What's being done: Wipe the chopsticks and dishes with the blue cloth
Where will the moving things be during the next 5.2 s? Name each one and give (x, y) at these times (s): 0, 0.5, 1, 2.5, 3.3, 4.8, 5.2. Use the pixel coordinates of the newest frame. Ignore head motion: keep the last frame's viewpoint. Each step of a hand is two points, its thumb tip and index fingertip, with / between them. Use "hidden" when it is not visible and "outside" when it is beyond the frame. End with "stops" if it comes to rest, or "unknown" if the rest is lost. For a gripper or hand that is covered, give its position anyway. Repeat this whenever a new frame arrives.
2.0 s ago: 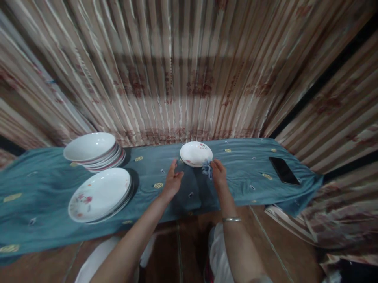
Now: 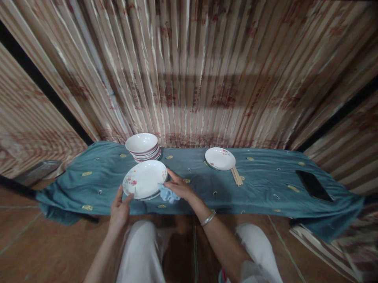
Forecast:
white floral plate: (145, 178) (175, 178) (197, 178) (197, 182) stops
blue cloth: (169, 194) (203, 204) (218, 201) (204, 180) (193, 173) (203, 183) (199, 177)
left hand: (133, 191)/(123, 183) (162, 191)/(150, 177) (187, 186)/(181, 174) (188, 191)/(183, 176) stops
right hand: (163, 185)/(164, 169) (199, 190)/(199, 173) (215, 189)/(215, 177) (204, 187)/(199, 180) (196, 176)/(193, 167) (209, 188)/(202, 185) (203, 182)/(198, 176)

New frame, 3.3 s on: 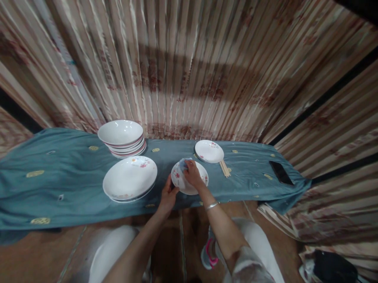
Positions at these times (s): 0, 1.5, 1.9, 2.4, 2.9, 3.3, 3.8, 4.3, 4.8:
blue cloth: (183, 167) (194, 177) (189, 171) (178, 179) (190, 188) (198, 176) (195, 166) (185, 161) (176, 166)
right hand: (186, 170)/(183, 161) (200, 182)/(193, 179) (193, 176)/(188, 170) (182, 183)/(174, 180) (196, 190)/(188, 191) (203, 182)/(197, 180) (199, 171)/(194, 164) (189, 167)/(185, 158) (180, 171)/(174, 164)

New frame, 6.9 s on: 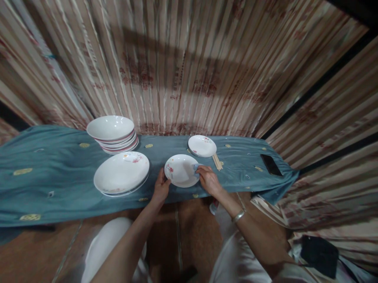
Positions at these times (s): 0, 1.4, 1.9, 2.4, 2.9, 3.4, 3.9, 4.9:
blue cloth: (196, 169) (177, 157) (168, 165) (167, 174) (182, 182) (192, 172) (188, 162) (168, 169)
right hand: (203, 176)/(194, 174) (181, 158)/(176, 157) (171, 165)/(165, 164) (172, 177)/(165, 176) (184, 184)/(178, 185) (194, 175)/(189, 177) (190, 168)/(184, 162) (170, 174)/(164, 171)

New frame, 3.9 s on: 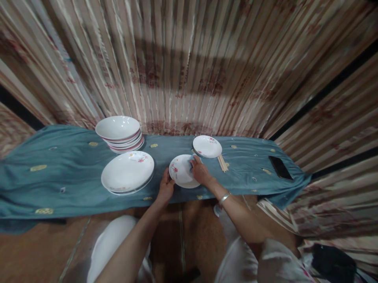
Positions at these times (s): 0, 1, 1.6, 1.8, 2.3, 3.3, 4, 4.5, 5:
white floral plate: (186, 171) (188, 171) (187, 170) (187, 171) (187, 170) (188, 170) (186, 169) (193, 168) (188, 161)
blue cloth: (192, 162) (172, 169) (185, 180) (192, 177) (188, 168) hidden (213, 171) (222, 166) (183, 157)
left hand: (174, 180)/(169, 167) (175, 180)/(172, 166) (176, 179)/(174, 167) (176, 180)/(174, 166) (176, 181)/(173, 166) (188, 188)/(190, 180) (188, 186)/(192, 185) (190, 177)/(190, 174) (182, 174)/(181, 173)
right hand: (194, 168)/(189, 162) (174, 174)/(168, 170) (189, 183)/(184, 185) (194, 180)/(189, 181) (190, 171)/(185, 169) unknown

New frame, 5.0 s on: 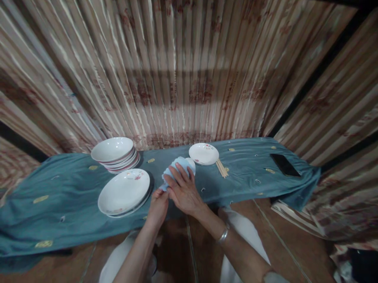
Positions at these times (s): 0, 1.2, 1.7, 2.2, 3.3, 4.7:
white floral plate: (180, 173) (172, 176) (176, 177) (180, 178) (178, 180) (177, 183)
blue cloth: (175, 170) (188, 169) (190, 169) (196, 174) (177, 196) (167, 173)
left hand: (175, 187)/(174, 187) (158, 177)/(164, 174) (161, 178)/(164, 172) (165, 177)/(167, 171) (159, 178)/(169, 175) (175, 187)/(174, 182)
right hand: (169, 188)/(163, 177) (189, 165)/(187, 161) (192, 167)/(191, 162) (195, 179)/(198, 171) (184, 211)/(175, 196) (170, 171)/(165, 168)

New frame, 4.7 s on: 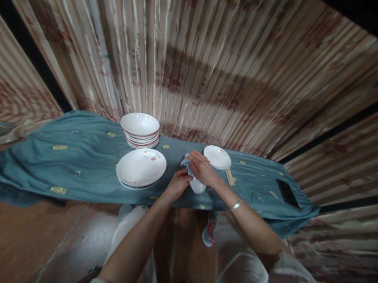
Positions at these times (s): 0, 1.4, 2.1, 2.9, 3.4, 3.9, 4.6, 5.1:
blue cloth: (187, 163) (203, 174) (187, 178) (189, 163) (195, 168) (198, 176) (190, 167) (195, 167)
left hand: (195, 178)/(195, 174) (188, 180)/(189, 174) (188, 181)/(187, 176) (191, 180)/(190, 173) stops
right hand: (191, 163)/(185, 158) (204, 177)/(204, 171) (189, 182)/(190, 169) (190, 164)/(191, 157) (196, 166)/(198, 162) (199, 181)/(200, 174) (190, 169)/(191, 162) (197, 171)/(197, 165)

